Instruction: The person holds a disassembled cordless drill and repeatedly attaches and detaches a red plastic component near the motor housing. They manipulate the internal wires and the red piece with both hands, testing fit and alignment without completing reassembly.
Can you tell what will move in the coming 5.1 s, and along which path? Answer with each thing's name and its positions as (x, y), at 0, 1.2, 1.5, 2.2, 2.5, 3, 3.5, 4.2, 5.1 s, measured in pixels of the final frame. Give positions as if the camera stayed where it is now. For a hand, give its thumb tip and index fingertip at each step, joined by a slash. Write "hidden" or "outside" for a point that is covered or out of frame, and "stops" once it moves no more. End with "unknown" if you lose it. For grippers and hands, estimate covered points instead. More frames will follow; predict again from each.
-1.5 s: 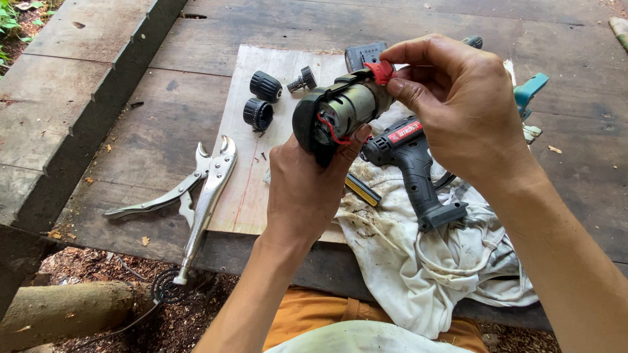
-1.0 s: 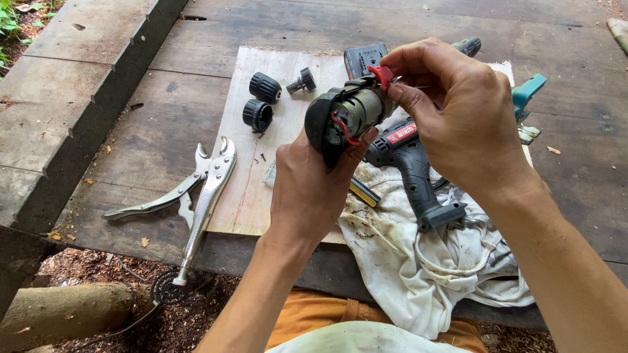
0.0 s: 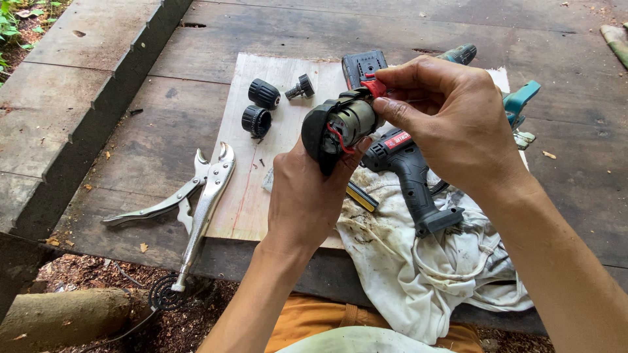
opened cordless drill with exposed motor: (341, 126) (342, 128) (344, 126) (349, 130) (345, 131) (342, 127) (345, 125) (344, 125) (360, 143)
left hand: (368, 143)/(347, 132) (364, 147)/(347, 134) (370, 143)/(350, 129) (371, 148)/(353, 124) (370, 147)/(354, 131) (368, 143)/(351, 128) (370, 140)/(351, 122) (369, 141)/(345, 124) (375, 143)/(378, 157)
right hand: (379, 105)/(374, 80) (388, 97)/(384, 73) (388, 99)/(386, 77) (381, 102)/(381, 75) (386, 100)/(386, 70) (383, 102)/(378, 76) (380, 102)/(381, 72) (387, 102)/(383, 80) (392, 96)/(384, 81)

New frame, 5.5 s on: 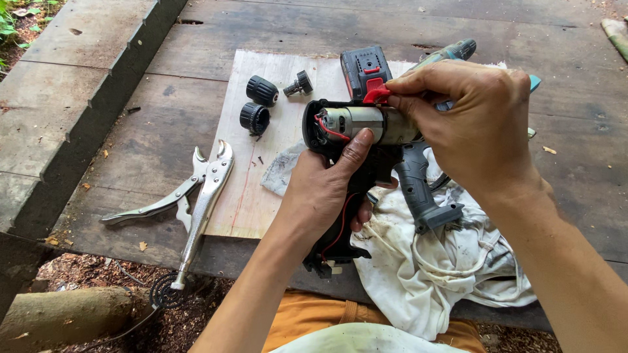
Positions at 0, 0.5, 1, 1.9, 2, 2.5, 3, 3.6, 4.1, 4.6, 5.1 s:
red plastic switch piece: (376, 94) (369, 103) (368, 103) (358, 111) (360, 107) (382, 95) (375, 104) (381, 107) (379, 99) (372, 102) (369, 104)
left hand: (367, 132)/(380, 154) (371, 137)/(383, 161) (367, 142)/(375, 160) (361, 147)/(371, 160) (361, 148)/(371, 158) (359, 148)/(373, 160) (365, 148)/(370, 163) (365, 146)/(373, 150) (366, 142)/(376, 158) stops
right hand: (396, 90)/(390, 80) (388, 97)/(384, 88) (388, 106)/(377, 92) (368, 113)/(359, 98) (370, 110)/(364, 91) (392, 94)/(382, 80) (386, 118)/(392, 100) (389, 112)/(381, 100) (399, 97)/(393, 88) (399, 101)/(390, 89) (394, 104)/(387, 94)

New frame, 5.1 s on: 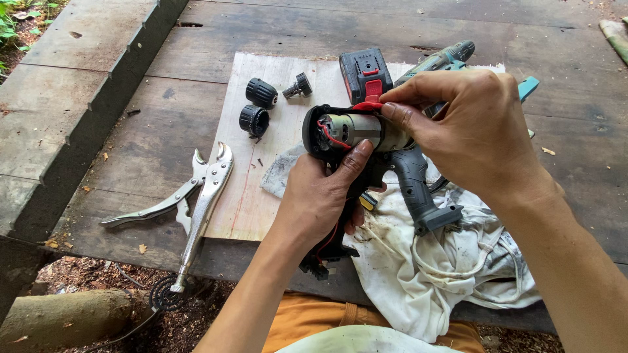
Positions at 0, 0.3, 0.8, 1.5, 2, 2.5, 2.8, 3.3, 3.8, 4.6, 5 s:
opened cordless drill with exposed motor: (355, 145) (354, 143) (345, 136) (346, 132) (347, 129) (344, 133) (342, 130) (339, 134) (340, 136) (352, 165) (356, 169)
red plastic switch piece: (368, 106) (369, 105) (365, 104) (377, 93) (381, 89) (378, 97) (377, 96) (366, 92) (367, 92) (365, 125) (366, 125)
left hand: (368, 145)/(374, 164) (370, 142)/(373, 167) (368, 146)/(363, 161) (373, 147)/(350, 118) (364, 151)/(341, 133) (361, 161)/(336, 135) (357, 161)/(331, 133) (364, 152)/(337, 138) (366, 151)/(346, 135) (369, 169)/(371, 175) (367, 167)/(377, 174)
right hand: (393, 105)/(386, 96) (392, 105)/(388, 96) (387, 110)/(379, 101) (375, 107)/(384, 86) (381, 107)/(385, 86) (373, 107)/(376, 81) (370, 104)/(383, 84) (368, 104)/(373, 82) (364, 101)/(377, 87) (381, 124)/(378, 112) (384, 121)/(377, 114)

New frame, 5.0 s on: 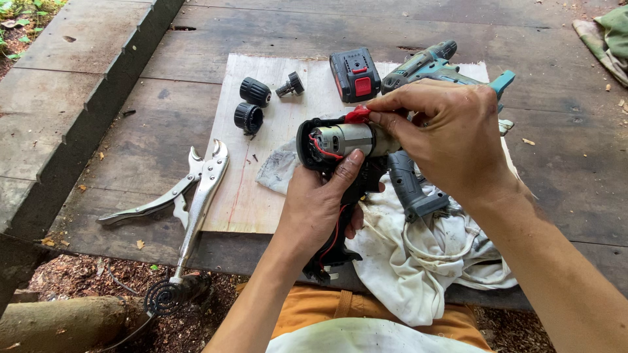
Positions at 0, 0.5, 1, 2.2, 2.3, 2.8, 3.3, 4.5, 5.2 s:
opened cordless drill with exposed motor: (349, 157) (352, 157) (343, 160) (335, 170) (335, 170) (335, 170) (341, 172) stops
red plastic switch piece: (357, 115) (363, 118) (372, 101) (351, 126) (349, 125) (349, 123) (350, 126) (348, 130) (345, 131)
left hand: (359, 154)/(369, 162) (364, 154)/(371, 168) (343, 155)/(352, 159) (305, 117)/(296, 113) (326, 113)/(321, 102) (336, 121)/(338, 115) (339, 122)/(338, 118) (334, 129)/(335, 122) (333, 129)/(336, 129)
right hand: (374, 111)/(367, 103) (381, 116)/(377, 109) (386, 107)/(387, 103) (367, 124)/(365, 115) (364, 124)/(363, 115) (355, 146)/(360, 107) (362, 168)/(365, 134) (384, 166)/(385, 136) (386, 159)/(382, 130)

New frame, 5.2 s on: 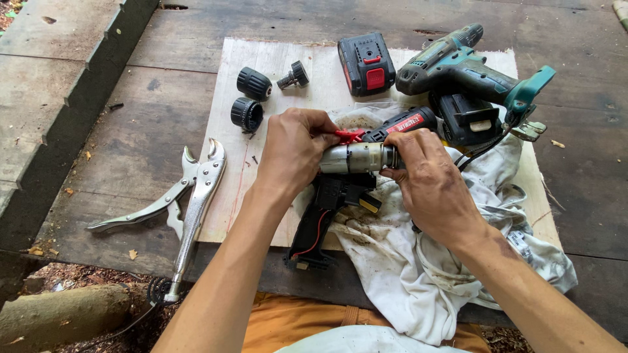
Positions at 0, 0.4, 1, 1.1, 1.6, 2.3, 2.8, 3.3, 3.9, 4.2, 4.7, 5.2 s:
left hand: (336, 134)/(339, 133) (338, 135)/(339, 129) (338, 135)/(339, 127) (338, 138)/(339, 130) (341, 127)/(334, 128) (344, 135)/(344, 127) (351, 138)/(355, 130) (358, 142)/(357, 131) (354, 142)/(358, 136) (356, 171)/(356, 143) (352, 173)/(357, 142) (352, 174)/(354, 142)
right hand: (393, 168)/(390, 138) (395, 166)/(391, 137) (399, 168)/(391, 136) (400, 168)/(392, 135) (396, 168)/(393, 136) (392, 171)/(391, 142) (389, 170)/(387, 142) (388, 170)/(387, 144) (383, 175)/(384, 149) (380, 179)/(382, 152) (373, 167)/(378, 140) (358, 137)/(361, 133)

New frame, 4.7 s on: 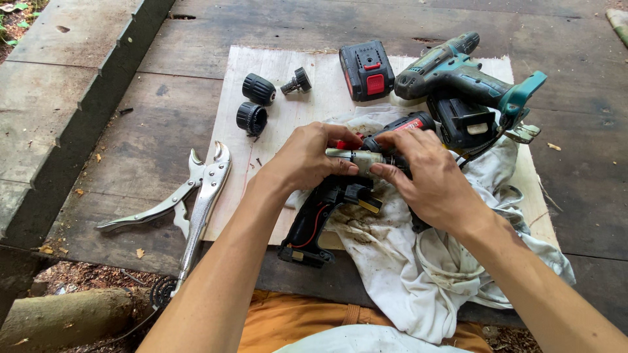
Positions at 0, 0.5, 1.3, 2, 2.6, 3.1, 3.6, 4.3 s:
opened cordless drill with exposed motor: (343, 186) (344, 187) (344, 187) (358, 186) stops
red plastic switch piece: (344, 144) (342, 145) (345, 146) (365, 148) (370, 150) (369, 151) (364, 151) (364, 154)
left hand: (354, 174)/(359, 144) (355, 174)/(356, 144) (354, 183)/(331, 162) (368, 189)/(354, 144) (371, 193)/(358, 144) stops
right hand: (375, 167)/(379, 141) (360, 138)/(363, 134) (357, 146)/(354, 140) (385, 156)/(378, 148) (380, 157)/(378, 153) (380, 160)/(366, 150) (375, 161)/(371, 154) (372, 153)/(360, 151)

